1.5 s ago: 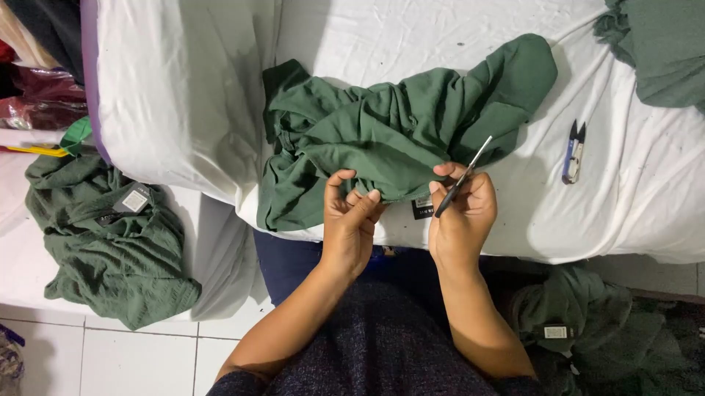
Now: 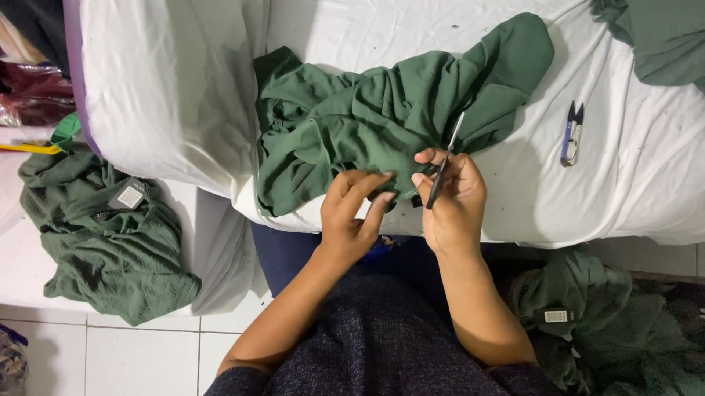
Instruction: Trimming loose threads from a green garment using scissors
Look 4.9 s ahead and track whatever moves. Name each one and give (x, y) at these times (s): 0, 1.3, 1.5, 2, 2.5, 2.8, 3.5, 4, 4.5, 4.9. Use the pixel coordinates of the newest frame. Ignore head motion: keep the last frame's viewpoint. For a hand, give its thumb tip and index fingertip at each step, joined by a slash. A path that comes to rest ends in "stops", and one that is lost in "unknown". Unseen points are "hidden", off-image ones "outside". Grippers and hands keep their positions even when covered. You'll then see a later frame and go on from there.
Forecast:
green collared shirt: (388, 123) (383, 118) (386, 109) (383, 101) (382, 105) stops
black-handled scissors: (444, 163) (469, 157) (472, 155) (449, 159) (445, 177) (438, 190) (445, 199) (388, 194) (438, 205) (386, 192)
left hand: (391, 190)/(389, 175) (365, 181)/(393, 195) (364, 137)/(349, 149) (335, 165)/(329, 142) (352, 172)/(346, 162) (345, 173)/(345, 165) (347, 170)/(349, 170) (345, 170)/(347, 174) (345, 170)/(347, 176) (355, 173)/(356, 177)
right hand: (412, 177)/(437, 177) (430, 167)/(455, 170) (434, 165)/(458, 171) (418, 165)/(440, 176) (417, 175)/(440, 186) (417, 176)/(439, 193) (400, 201)/(430, 207) (402, 176)/(407, 202) (402, 206)/(427, 212) (386, 179)/(403, 203)

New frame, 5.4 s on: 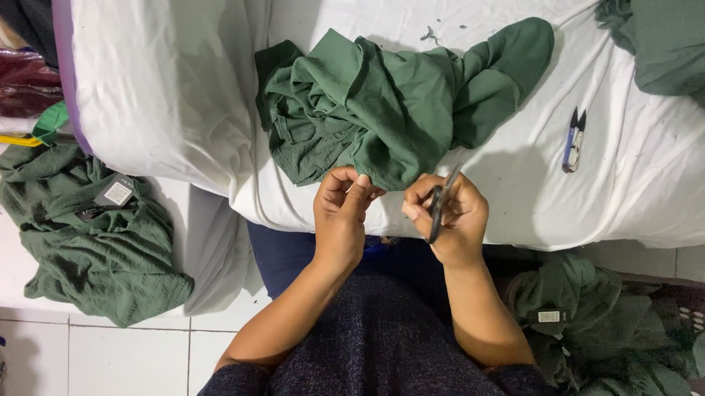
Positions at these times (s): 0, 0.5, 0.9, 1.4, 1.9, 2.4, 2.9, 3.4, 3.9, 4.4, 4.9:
black-handled scissors: (441, 201) (409, 194) (395, 189) (434, 212) (387, 175) (434, 168) (397, 172) (411, 165) (372, 188) (421, 187) (400, 176)
left hand: (362, 175)/(362, 180) (369, 179)/(366, 183) (371, 181)/(368, 185) (368, 177)/(364, 184) (371, 183)/(371, 187) (372, 182)/(370, 188) (380, 184)/(374, 186) (372, 167)/(360, 154) (379, 163)/(364, 158) (377, 166)/(361, 160) (383, 170)/(365, 160)
right hand: (400, 199)/(425, 209) (389, 182)/(417, 203) (387, 179)/(412, 200) (391, 207)/(422, 224) (382, 169)/(403, 188) (396, 176)/(425, 186) (384, 173)/(408, 186) (393, 169)/(418, 182) (398, 169)/(401, 194) (404, 179)/(429, 194) (406, 180)/(421, 189)

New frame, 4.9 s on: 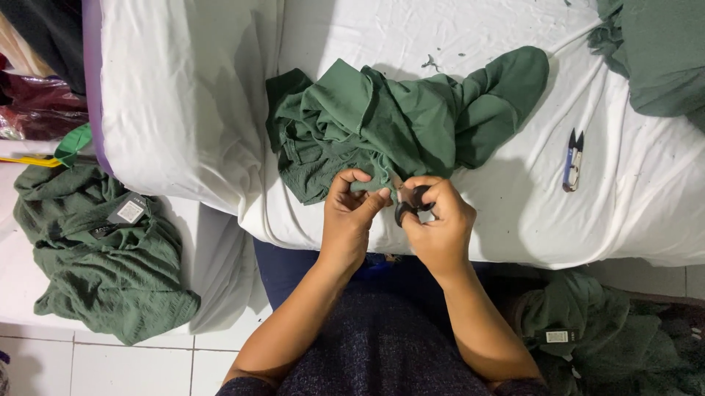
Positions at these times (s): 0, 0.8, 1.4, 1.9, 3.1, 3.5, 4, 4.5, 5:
black-handled scissors: (403, 196) (397, 212) (420, 196) (415, 197) (412, 230) (405, 243) (404, 219) (383, 225) (392, 221)
left hand: (387, 190)/(370, 179) (385, 193)/(371, 181) (372, 193)/(370, 182) (369, 191)/(373, 193) (372, 192)/(368, 196) (369, 191)/(358, 197) (378, 198)/(372, 205) stops
right hand: (410, 199)/(424, 208) (396, 202)/(418, 219) (398, 199)/(422, 209) (395, 200)/(421, 210) (416, 204)/(425, 231) (398, 219)/(413, 236) (403, 204)/(419, 228) (405, 204)/(408, 230) (401, 202)/(412, 227)

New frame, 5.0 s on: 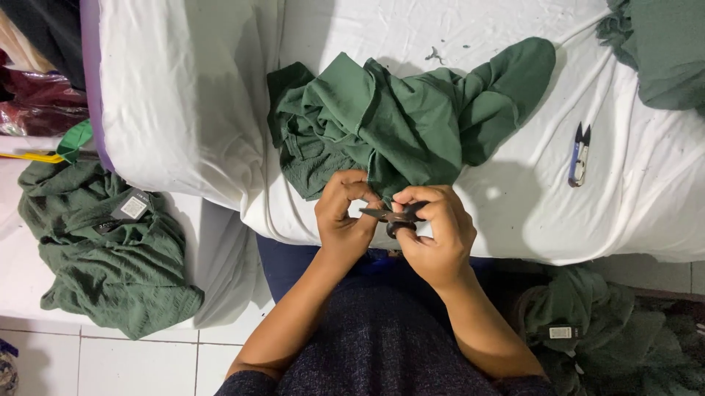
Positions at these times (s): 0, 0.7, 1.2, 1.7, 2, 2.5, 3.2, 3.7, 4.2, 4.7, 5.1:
green collared shirt: (397, 123) (397, 125) (395, 125) (385, 121) (379, 130) (377, 113) (417, 120) (410, 118) stops
black-handled scissors: (393, 217) (427, 227) (448, 180) (439, 175) (437, 109) (385, 59) (496, 183) (394, 196) (392, 196) (385, 204) (399, 191)
left hand: (380, 193)/(373, 201) (376, 193)/(366, 196) (372, 189)/(377, 174) (356, 165)/(351, 147) (314, 165)/(315, 155) (314, 147)/(321, 151) (332, 190)/(334, 175) (345, 204)/(329, 185) (347, 210)/(330, 188) (343, 205)/(321, 186) (367, 205)/(347, 181)
right hand: (402, 197)/(413, 222) (405, 207)/(416, 212) (417, 184)/(440, 191) (414, 179)/(432, 186) (417, 108)/(456, 118) (380, 66)/(388, 63) (469, 171)/(490, 181) (375, 198)/(401, 204) (375, 200)/(398, 206) (372, 202)/(395, 207) (380, 198)/(397, 202)

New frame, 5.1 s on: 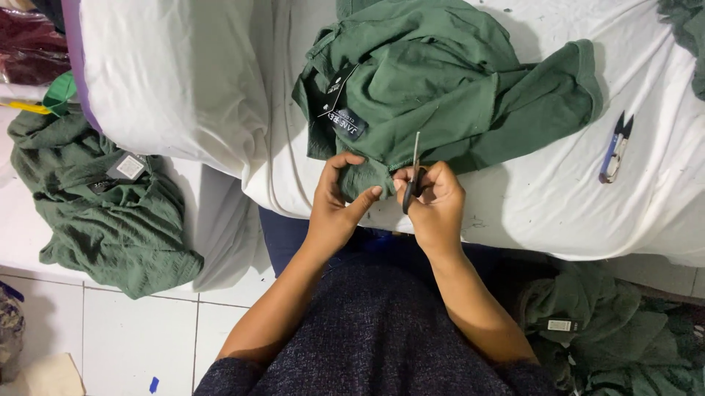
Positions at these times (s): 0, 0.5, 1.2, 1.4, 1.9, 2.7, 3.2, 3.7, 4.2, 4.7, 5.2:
black-handled scissors: (414, 176) (424, 196) (395, 185) (403, 188) (475, 130) (516, 147) (483, 129) (508, 187) (479, 129) (490, 161) (491, 146)
left hand: (378, 188)/(359, 161) (370, 184)/(353, 166) (365, 187)/(363, 175) (357, 187)/(357, 177) (341, 184)/(346, 173) (429, 103)/(432, 100) (422, 212)/(404, 210) (443, 120)/(444, 103) (432, 131)/(433, 131) (397, 223)/(388, 227) (429, 137)/(435, 119)
right hand: (393, 182)/(412, 188) (406, 181)/(424, 197) (384, 182)/(409, 195) (390, 182)/(415, 195) (472, 130)/(485, 147) (497, 142)/(511, 158) (466, 134)/(485, 154) (492, 172)/(508, 193) (474, 145)/(486, 156) (474, 149)/(494, 172) (476, 145)/(491, 165)

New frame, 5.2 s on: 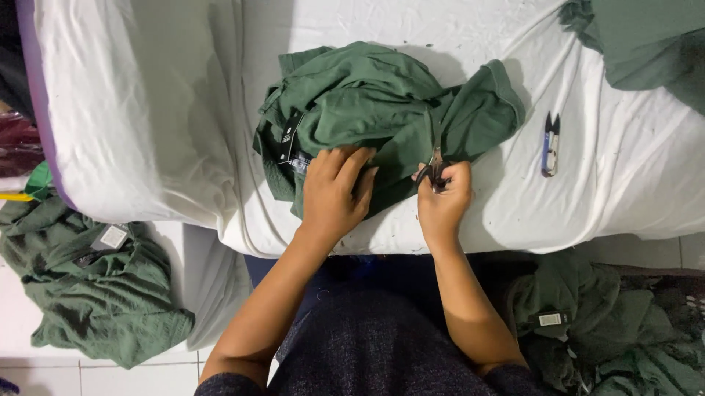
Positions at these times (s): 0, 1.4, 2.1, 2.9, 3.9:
black-handled scissors: (435, 163) (401, 212) (367, 200) (376, 227) (401, 194)
left hand: (371, 165)/(372, 150) (313, 219)/(288, 203) (347, 223)/(321, 192) (337, 209)/(316, 182) (333, 161)/(330, 151)
right hand: (423, 163)/(438, 179) (388, 207)/(408, 222) (351, 210)/(375, 218) (363, 236)/(393, 228) (376, 192)/(405, 183)

